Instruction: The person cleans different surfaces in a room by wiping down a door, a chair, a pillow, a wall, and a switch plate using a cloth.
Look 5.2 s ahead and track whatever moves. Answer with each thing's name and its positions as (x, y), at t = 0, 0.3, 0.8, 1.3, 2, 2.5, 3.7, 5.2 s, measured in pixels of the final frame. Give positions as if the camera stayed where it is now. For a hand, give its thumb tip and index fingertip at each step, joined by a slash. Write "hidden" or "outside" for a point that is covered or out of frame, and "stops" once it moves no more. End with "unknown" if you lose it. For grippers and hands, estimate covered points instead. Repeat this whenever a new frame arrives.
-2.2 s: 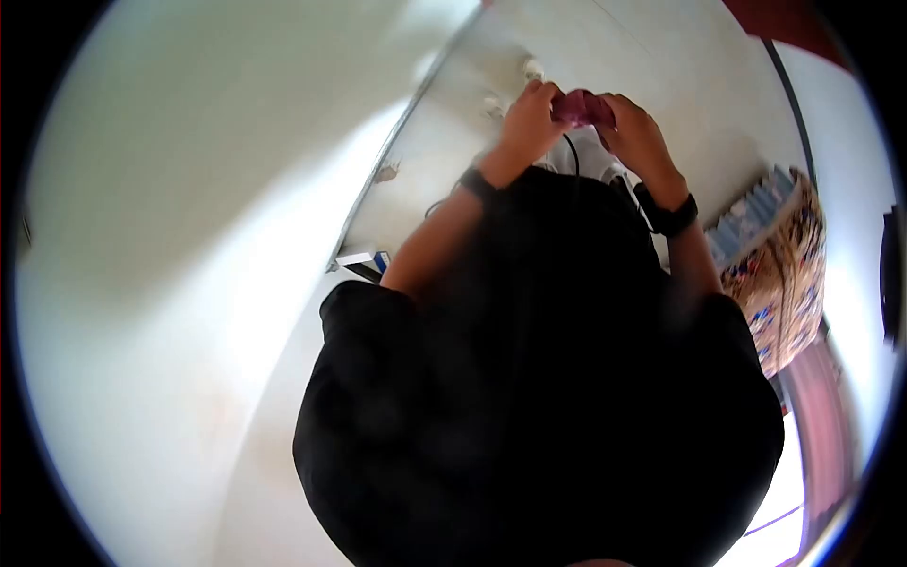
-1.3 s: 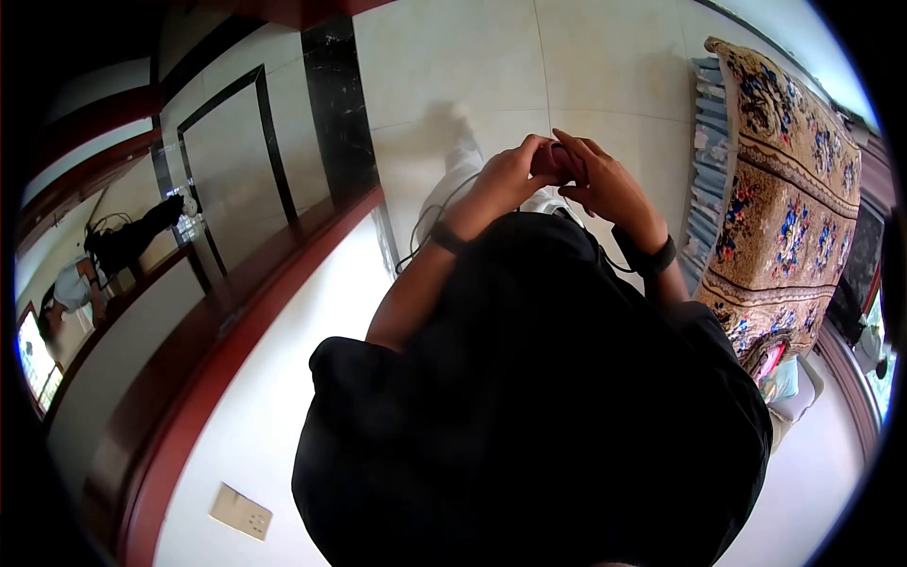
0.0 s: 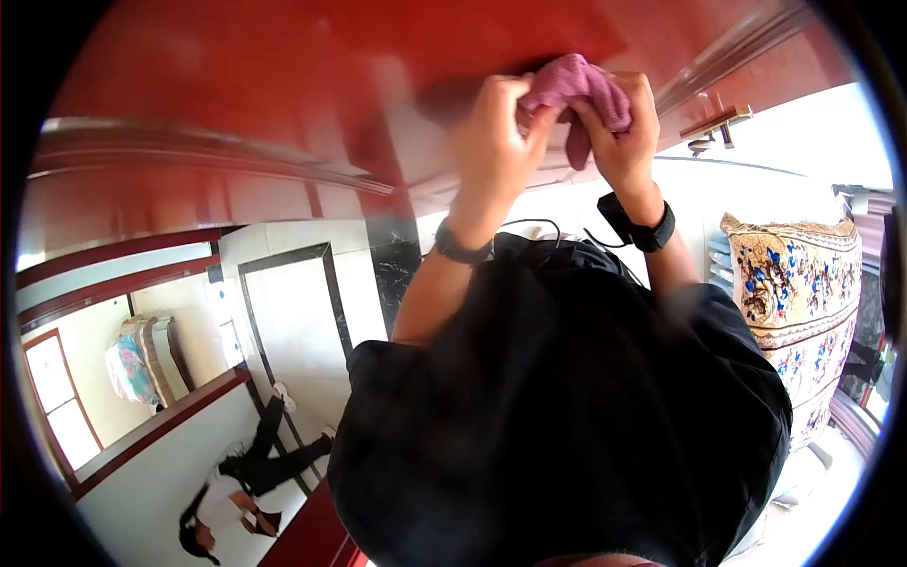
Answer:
pink-purple cloth: (577, 94) (542, 114) (397, 174) (340, 188) (447, 167) (332, 193) (343, 182) (272, 152)
left hand: (557, 102)/(530, 83) (516, 133)/(489, 115) (384, 185)/(363, 178) (328, 190)/(310, 189) (430, 173)/(412, 161) (326, 201)/(312, 195) (328, 193)/(309, 192) (271, 167)/(222, 173)
right hand: (574, 100)/(594, 76) (540, 116)/(560, 96) (398, 177)/(413, 168) (339, 195)/(355, 175) (453, 167)/(463, 157) (326, 201)/(341, 186) (347, 187)/(370, 166) (295, 148)/(284, 120)

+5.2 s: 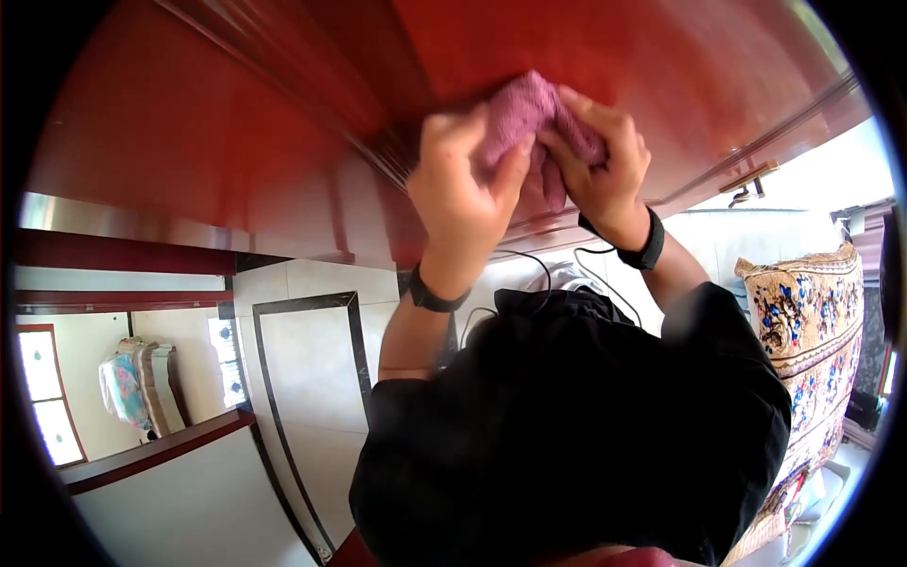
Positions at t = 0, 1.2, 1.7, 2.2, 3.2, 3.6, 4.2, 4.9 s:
pink-purple cloth: (536, 120) (635, 141) (624, 199) (792, 161) (789, 170) (802, 175) (798, 173) (840, 130)
left hand: (526, 135)/(480, 115) (624, 156)/(604, 132) (619, 200)/(605, 192) (787, 168)/(783, 147) (790, 177)/(790, 165) (801, 184)/(806, 164) (798, 184)/(800, 169) (839, 138)/(834, 126)
right hand: (534, 129)/(564, 96) (634, 147)/(654, 114) (623, 204)/(633, 182) (791, 166)/(803, 150) (786, 169)/(787, 159) (797, 172)/(798, 164) (792, 171)/(791, 160) (840, 138)/(846, 127)

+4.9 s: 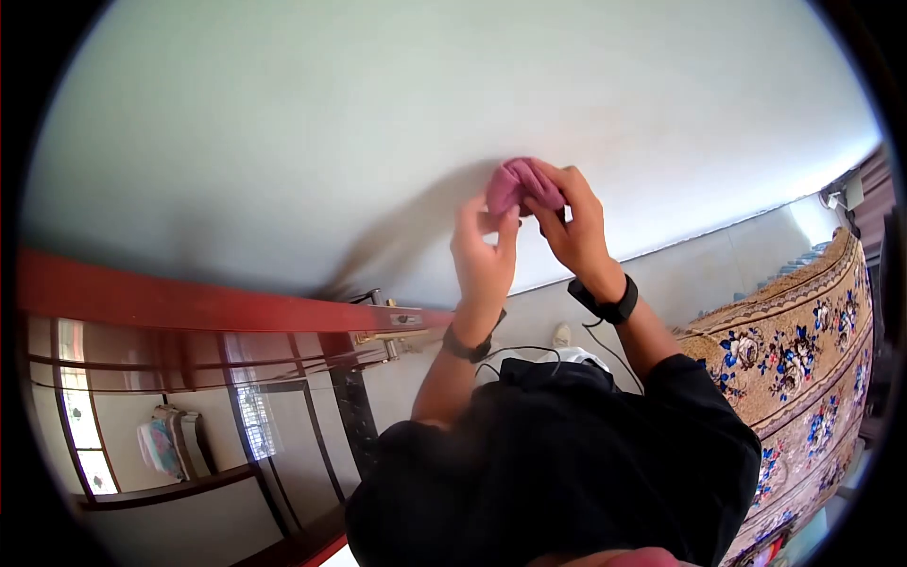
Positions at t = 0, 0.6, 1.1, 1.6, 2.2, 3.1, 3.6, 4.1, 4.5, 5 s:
pink-purple cloth: (520, 186) (553, 190) (529, 133) (560, 213) (517, 159) (496, 151) (508, 225) (485, 273) (520, 351) (537, 478)
left hand: (514, 209)/(494, 192) (543, 198)/(529, 193) (505, 148)/(486, 141) (557, 220)/(541, 216) (495, 173)/(480, 170) (485, 169)/(461, 162) (502, 233)/(486, 233) (483, 284)/(471, 280) (512, 360)/(504, 348) (526, 476)/(530, 464)
right hand: (533, 200)/(534, 167) (557, 193)/(562, 180) (540, 142)/(545, 114) (565, 216)/(570, 201) (522, 168)/(528, 136) (499, 155)/(503, 130) (505, 228)/(511, 212) (489, 275)/(495, 265) (524, 353)/(533, 350) (536, 483)/(550, 482)

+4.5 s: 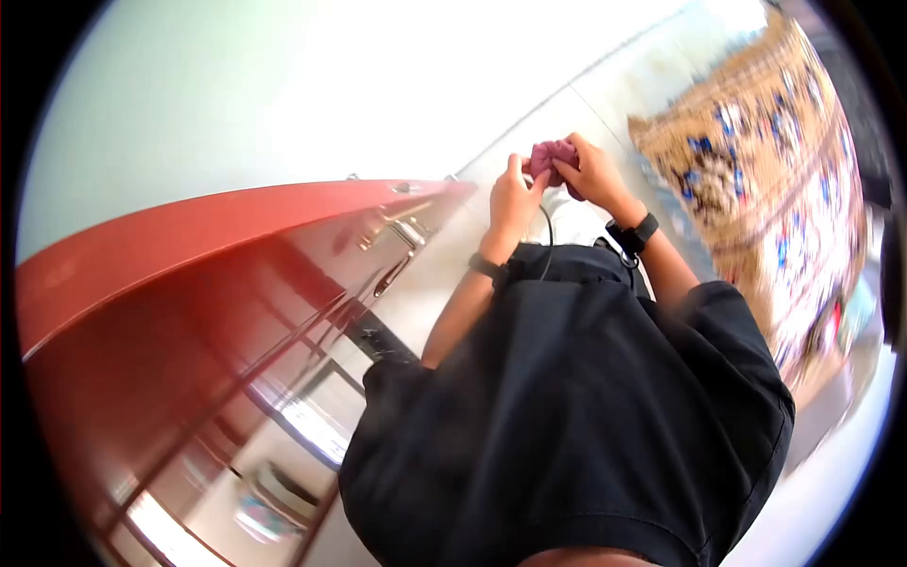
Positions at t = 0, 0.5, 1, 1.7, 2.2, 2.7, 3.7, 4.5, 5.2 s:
pink-purple cloth: (553, 159) (635, 302) (673, 422) (699, 471) (711, 483) (715, 471) (708, 467) (735, 446) (706, 464)
left hand: (549, 173)/(531, 166) (624, 306)/(620, 290) (669, 420)/(675, 410) (701, 468)/(705, 465) (711, 481)/(714, 478) (716, 469)/(718, 467) (711, 466)/(713, 465) (736, 444)/(738, 442) (707, 461)/(708, 459)
right hand: (558, 158)/(566, 151) (638, 308)/(649, 300) (676, 426)/(677, 426) (699, 472)/(697, 471) (714, 485)/(714, 483) (716, 473)/(713, 473) (709, 468)/(705, 468) (735, 448)/(732, 449) (708, 466)/(704, 466)

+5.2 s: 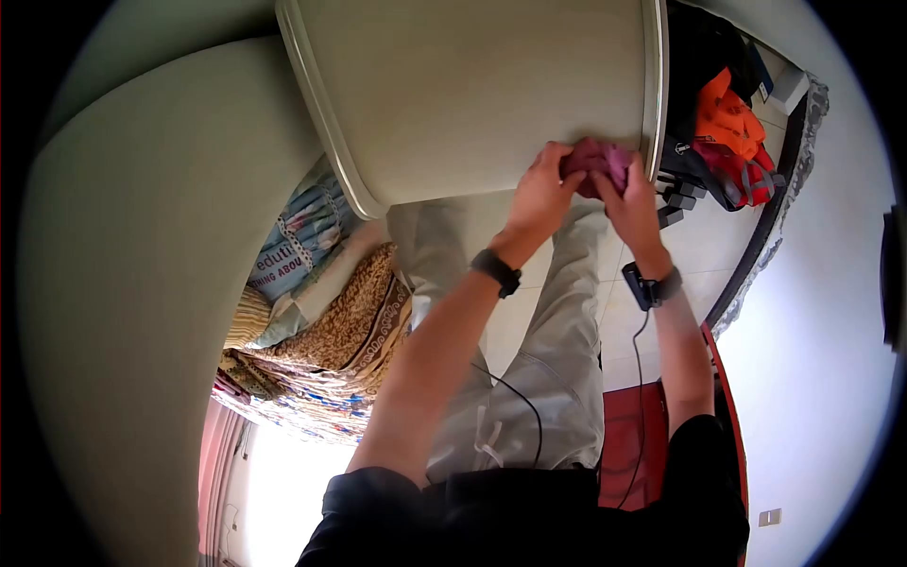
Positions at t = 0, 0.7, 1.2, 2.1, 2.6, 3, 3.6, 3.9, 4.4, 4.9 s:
pink-purple cloth: (595, 164) (515, 57) (538, 140) (581, 106) (654, 29) (636, 2) (513, 61) (382, 106) (562, 2) (485, 94)
left hand: (578, 174)/(565, 152) (501, 60)/(487, 53) (518, 146)/(505, 135) (559, 104)/(543, 100) (643, 21)/(622, 17) outside (503, 72)/(489, 68) (373, 124)/(371, 119) outside (469, 107)/(452, 106)
right hand: (595, 171)/(612, 158) (516, 52)/(536, 21) (532, 137)/(552, 122) (582, 105)/(599, 102) (658, 18)/(679, 22) outside (509, 65)/(535, 56) (383, 107)/(404, 88) (560, 1)/outside (487, 96)/(504, 75)

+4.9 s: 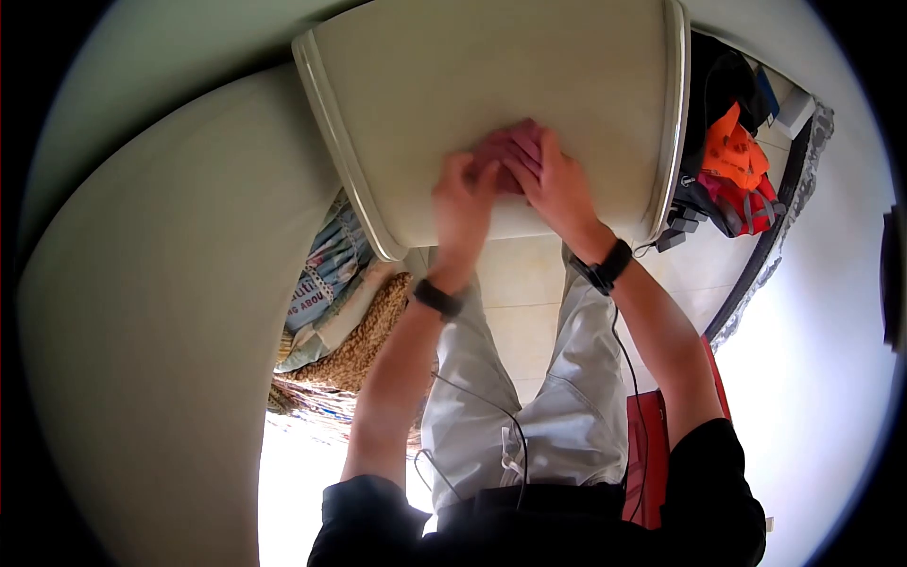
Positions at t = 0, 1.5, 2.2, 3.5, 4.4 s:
pink-purple cloth: (507, 155) (605, 217) outside hidden hidden
left hand: (491, 166)/(474, 162) (601, 231)/(583, 216) outside unknown
right hand: (510, 159)/(527, 137) (605, 218)/(618, 207) outside unknown

